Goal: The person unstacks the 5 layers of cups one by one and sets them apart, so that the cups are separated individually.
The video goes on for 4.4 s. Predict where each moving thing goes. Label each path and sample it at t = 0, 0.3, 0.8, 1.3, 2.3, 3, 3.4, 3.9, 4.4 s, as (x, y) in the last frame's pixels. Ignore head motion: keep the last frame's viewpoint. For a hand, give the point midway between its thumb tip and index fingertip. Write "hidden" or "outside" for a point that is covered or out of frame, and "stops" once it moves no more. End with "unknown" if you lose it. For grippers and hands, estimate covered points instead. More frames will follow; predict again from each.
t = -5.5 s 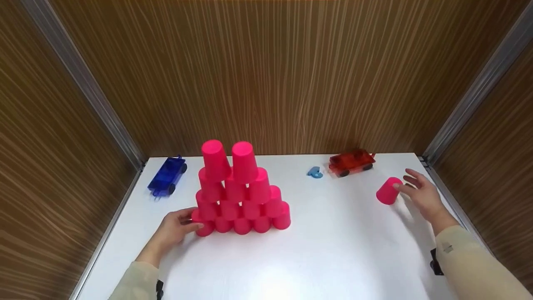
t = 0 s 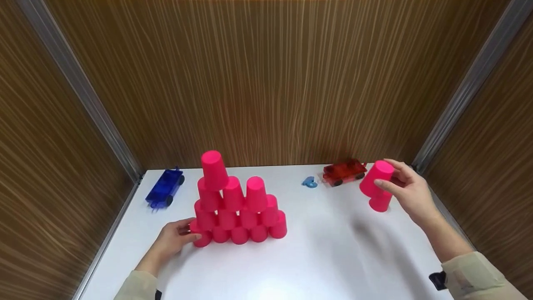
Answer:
pink plastic cup: (376, 178) (388, 189) (400, 207) (402, 217) (393, 216) stops
right hand: (384, 169) (397, 181) (409, 197) (410, 207) (400, 207) (398, 207) (399, 206) (407, 189) (376, 161)

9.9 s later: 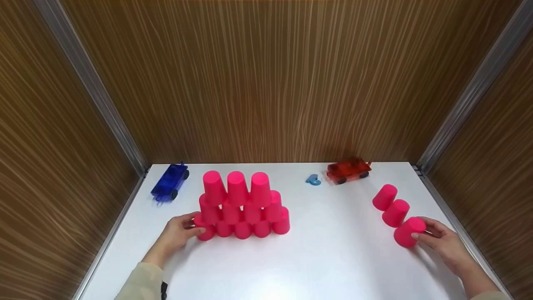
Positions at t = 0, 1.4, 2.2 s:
right hand: (416, 225) (421, 214) (330, 171)

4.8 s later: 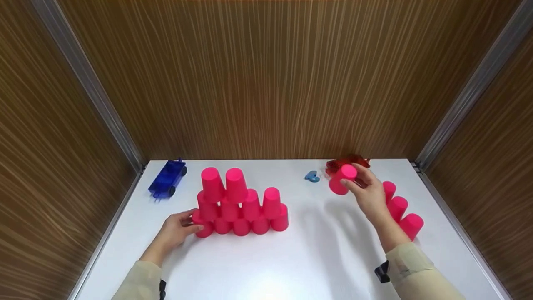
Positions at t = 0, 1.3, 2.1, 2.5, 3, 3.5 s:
pink plastic cup: (342, 179) (362, 199) (362, 196) (364, 195) (361, 199) (361, 199)
right hand: (352, 168) (371, 186) (370, 187) (372, 186) (374, 180) (344, 155)

